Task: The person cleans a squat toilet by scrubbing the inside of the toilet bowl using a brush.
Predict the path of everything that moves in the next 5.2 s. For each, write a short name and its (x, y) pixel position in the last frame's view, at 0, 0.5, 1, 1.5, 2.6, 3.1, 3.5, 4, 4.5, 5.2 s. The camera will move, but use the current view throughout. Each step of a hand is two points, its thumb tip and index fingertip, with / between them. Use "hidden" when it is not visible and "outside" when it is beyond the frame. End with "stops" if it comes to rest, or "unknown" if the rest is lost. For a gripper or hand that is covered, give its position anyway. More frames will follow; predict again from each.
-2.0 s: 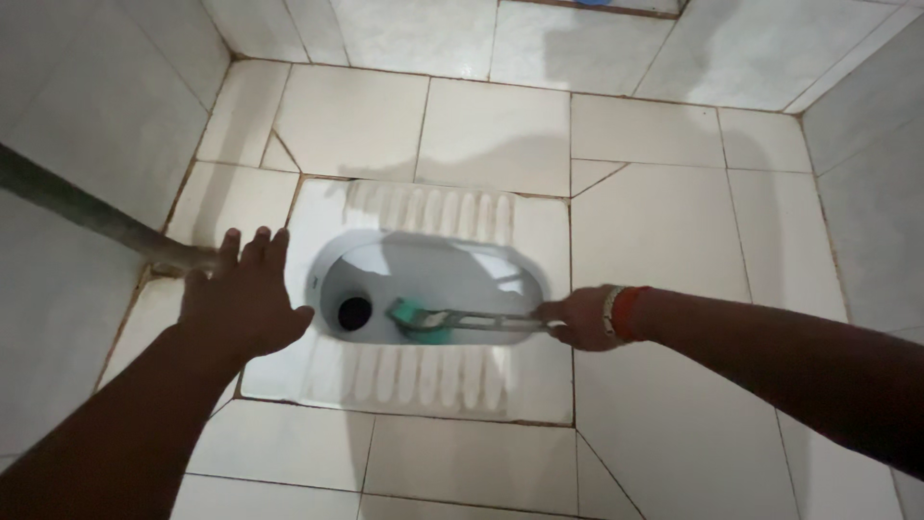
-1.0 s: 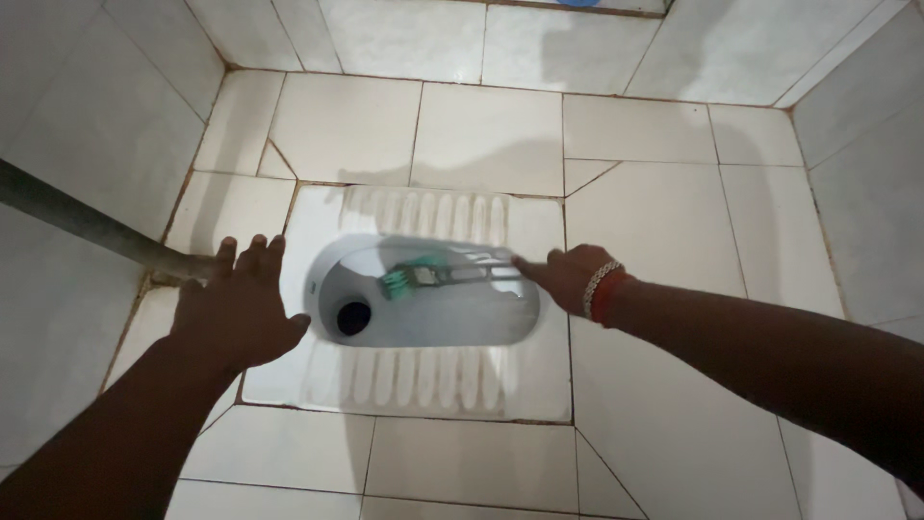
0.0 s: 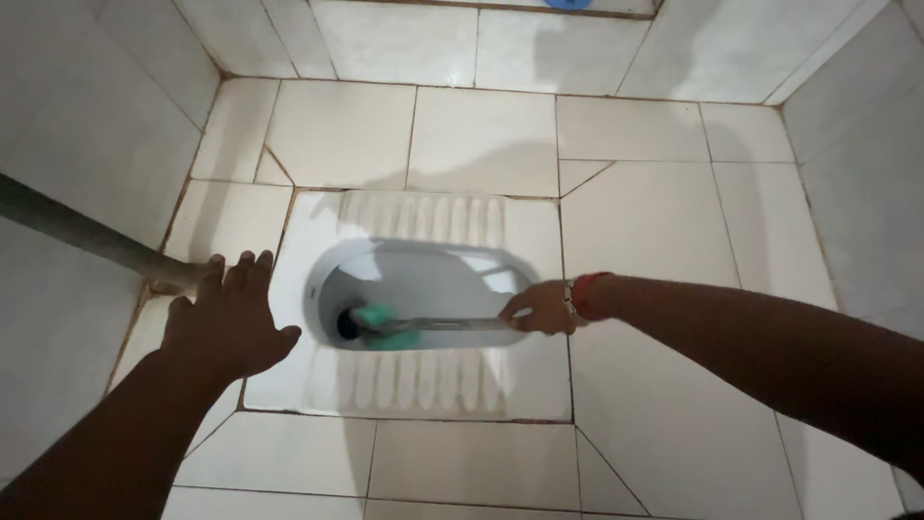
toilet brush with green bristles and gray handle: (433, 325) (448, 331) (457, 328) (470, 316) (529, 295) (525, 290) (492, 306) (495, 277) (482, 284) (478, 268)
right hand: (524, 325)/(514, 324) (524, 335)/(513, 324) (529, 334)/(518, 320) (557, 322)/(537, 304) (597, 293)/(613, 292) (594, 277)/(608, 273) (567, 300)/(575, 297) (577, 280)/(587, 265) (568, 293)/(580, 293) (558, 280)/(581, 271)

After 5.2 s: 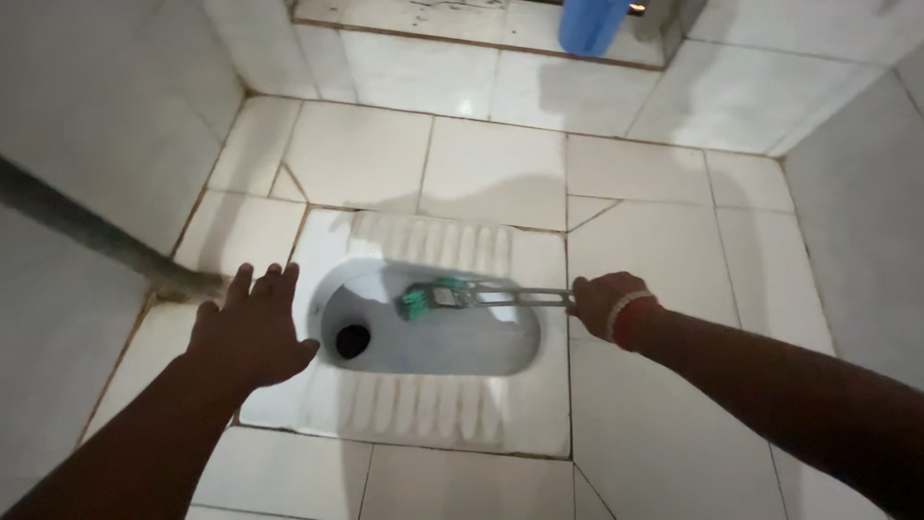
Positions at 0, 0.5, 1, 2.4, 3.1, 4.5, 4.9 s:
toilet brush with green bristles and gray handle: (488, 296) (468, 331) (482, 312) (384, 347) (380, 341) (373, 356) (390, 322)
left hand: (310, 347)/(287, 266) (307, 356)/(277, 267) (295, 350)/(268, 267) (277, 349)/(235, 271) (275, 351)/(233, 277) (284, 349)/(244, 277) (285, 349)/(246, 275)
right hand: (566, 312)/(589, 305) (547, 345)/(570, 336) (561, 327)/(582, 316) (453, 360)/(443, 347) (440, 367)/(433, 350) (432, 383)/(421, 351) (469, 332)/(442, 311)

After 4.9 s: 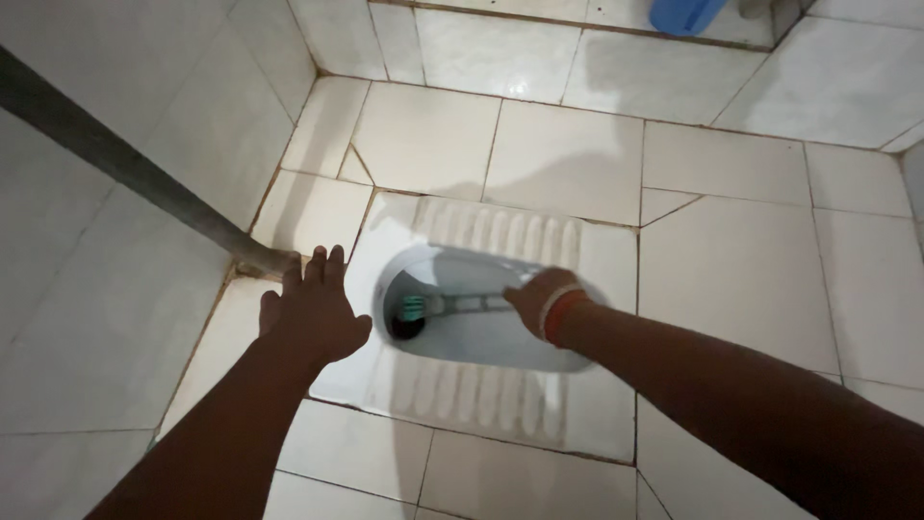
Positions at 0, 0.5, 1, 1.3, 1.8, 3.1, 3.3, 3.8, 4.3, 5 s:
toilet brush with green bristles and gray handle: (459, 305) (455, 329) (463, 282) (515, 336) (524, 352) (536, 338) (591, 325) (569, 326) (547, 332) (545, 348)
left hand: (363, 323)/(331, 248) (366, 318)/(334, 244) (368, 318)/(335, 244) (372, 316)/(340, 240) (390, 312)/(363, 234) (383, 316)/(355, 236) (379, 317)/(352, 240) (378, 318)/(352, 239) (383, 317)/(359, 238) (397, 313)/(374, 232)
right hand: (539, 324)/(512, 299) (500, 355)/(477, 336) (552, 294)/(521, 270) (598, 345)/(581, 325) (613, 372)/(600, 350) (612, 352)/(607, 340) (681, 340)/(666, 329) (657, 343)/(644, 327) (650, 359)/(617, 330) (634, 375)/(649, 373)

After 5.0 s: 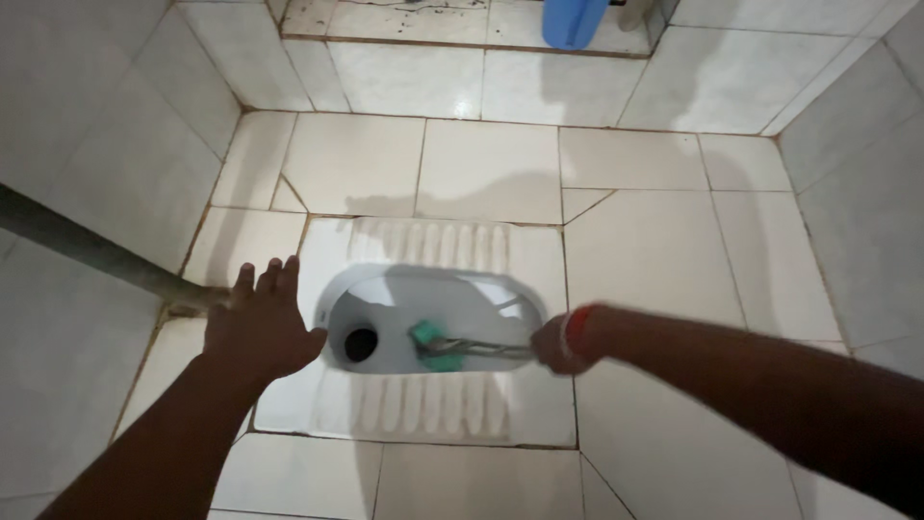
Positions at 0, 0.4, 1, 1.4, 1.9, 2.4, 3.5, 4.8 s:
toilet brush with green bristles and gray handle: (475, 348) (517, 333) (520, 337) (534, 316) (532, 333) (538, 305) (456, 351) (508, 295)
left hand: (318, 336)/(285, 260) (306, 345)/(274, 271) (305, 345)/(268, 270) (304, 346)/(268, 270) (299, 346)/(263, 270) (295, 348)/(258, 273) (311, 343)/(279, 268) (303, 348)/(269, 270)
right hand: (557, 359)/(572, 355) (590, 327)/(612, 325) (601, 347)/(608, 343) (605, 319)/(616, 313) (594, 323)/(594, 318) (606, 292)/(623, 289) (547, 359)/(543, 349) (588, 310)/(582, 299)

